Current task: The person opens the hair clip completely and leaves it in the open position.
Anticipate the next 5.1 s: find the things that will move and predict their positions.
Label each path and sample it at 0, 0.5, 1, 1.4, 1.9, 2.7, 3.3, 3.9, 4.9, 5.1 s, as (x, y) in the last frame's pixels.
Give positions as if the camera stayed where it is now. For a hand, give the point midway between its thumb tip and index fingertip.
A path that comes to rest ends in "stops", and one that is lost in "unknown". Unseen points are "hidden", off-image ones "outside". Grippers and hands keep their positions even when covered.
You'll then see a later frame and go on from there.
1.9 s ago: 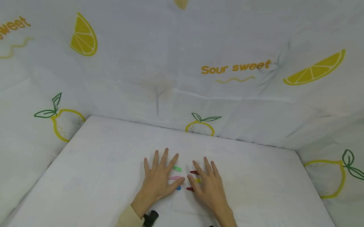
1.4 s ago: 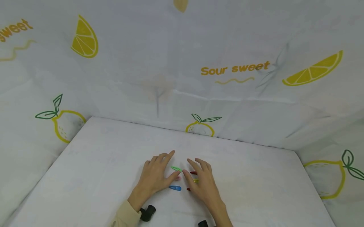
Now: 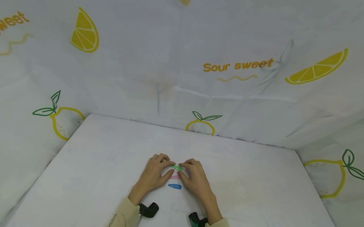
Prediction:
left hand: (178, 169) (177, 171) (177, 170) (178, 171) (180, 174) stops

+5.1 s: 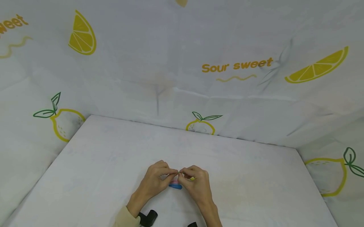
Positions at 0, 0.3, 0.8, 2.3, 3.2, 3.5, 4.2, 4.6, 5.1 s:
green snap hair clip: (179, 173) (178, 170) (177, 170) (174, 167) stops
left hand: (181, 175) (181, 175) (179, 173) (173, 170) (172, 169) stops
right hand: (185, 176) (184, 176) (184, 172) (181, 171) (179, 169) (179, 170) (180, 169) (180, 169) (182, 171)

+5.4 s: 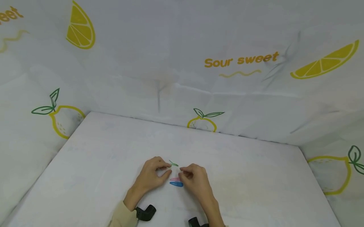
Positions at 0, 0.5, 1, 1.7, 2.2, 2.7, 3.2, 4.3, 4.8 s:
left hand: (174, 171) (176, 177) (176, 179) (179, 181) (180, 180) (181, 176) (179, 175) stops
right hand: (185, 174) (184, 179) (184, 180) (183, 181) (181, 180) (180, 177) stops

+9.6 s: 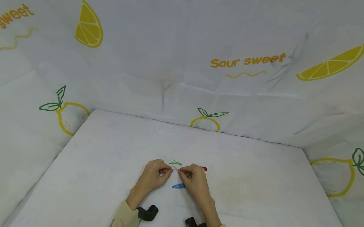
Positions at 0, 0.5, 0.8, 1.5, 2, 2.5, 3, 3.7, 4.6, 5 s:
blue snap hair clip: (179, 186) (179, 186) (179, 186) (179, 186) (180, 186) (180, 186) (180, 184) (180, 177) (178, 175) (177, 174)
left hand: (175, 172) (175, 171) (175, 171) (181, 182) (182, 188) (182, 188) (183, 186) (183, 180) (180, 175) (179, 176)
right hand: (184, 173) (185, 172) (185, 173) (184, 182) (184, 188) (183, 187) (183, 186) (183, 180) stops

